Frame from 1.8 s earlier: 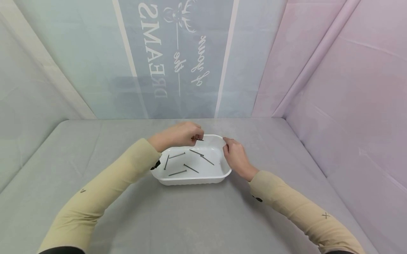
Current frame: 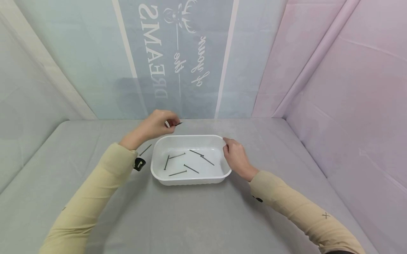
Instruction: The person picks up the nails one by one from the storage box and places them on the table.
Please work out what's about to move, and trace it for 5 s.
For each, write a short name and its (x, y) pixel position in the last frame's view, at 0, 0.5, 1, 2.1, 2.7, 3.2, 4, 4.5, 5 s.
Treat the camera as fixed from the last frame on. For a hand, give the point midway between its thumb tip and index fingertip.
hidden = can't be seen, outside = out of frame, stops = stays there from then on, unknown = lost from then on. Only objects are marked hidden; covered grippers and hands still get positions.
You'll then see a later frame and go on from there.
dark metal nail: (174, 125) (166, 123) (160, 123) (149, 125) (144, 129) (141, 134) (136, 140) (134, 143) (133, 146)
left hand: (178, 125) (169, 124) (163, 123) (153, 124) (146, 128) (143, 132) (139, 138) (137, 141) (135, 144)

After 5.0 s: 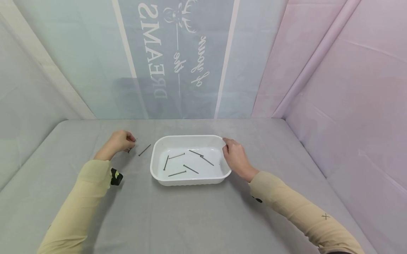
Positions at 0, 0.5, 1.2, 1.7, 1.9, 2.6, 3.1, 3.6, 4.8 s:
left hand: (134, 144) (133, 148) (133, 149) (133, 145) (134, 142) (141, 136) (149, 132) (157, 130) (178, 134)

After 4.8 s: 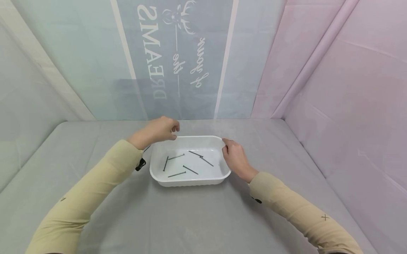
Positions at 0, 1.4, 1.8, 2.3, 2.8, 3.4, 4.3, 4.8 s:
left hand: (178, 135) (195, 144) (197, 147) (199, 150) (199, 153) stops

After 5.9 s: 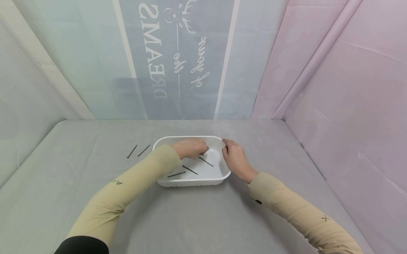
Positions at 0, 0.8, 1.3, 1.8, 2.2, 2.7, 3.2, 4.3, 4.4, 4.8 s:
dark metal nail: (200, 154) (201, 152) (202, 151) (203, 150) (203, 148) (199, 147) (193, 144) (184, 135) (183, 134) (175, 129)
left hand: (200, 156) (201, 153) (203, 151) (204, 151) (203, 149) (199, 148) (193, 144) (183, 136) (183, 135) (177, 131)

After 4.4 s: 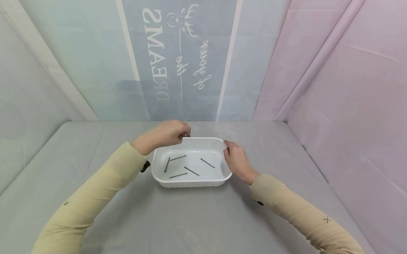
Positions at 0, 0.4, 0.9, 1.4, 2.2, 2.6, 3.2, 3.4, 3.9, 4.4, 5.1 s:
dark metal nail: (185, 136) (177, 131) (169, 127) (161, 124) (146, 122) (142, 125) (135, 131) (132, 134) (129, 142) (127, 149) (125, 156)
left hand: (185, 137) (179, 133) (171, 127) (164, 124) (149, 121) (144, 122) (137, 129) (135, 132) (130, 142) (128, 148) (123, 158)

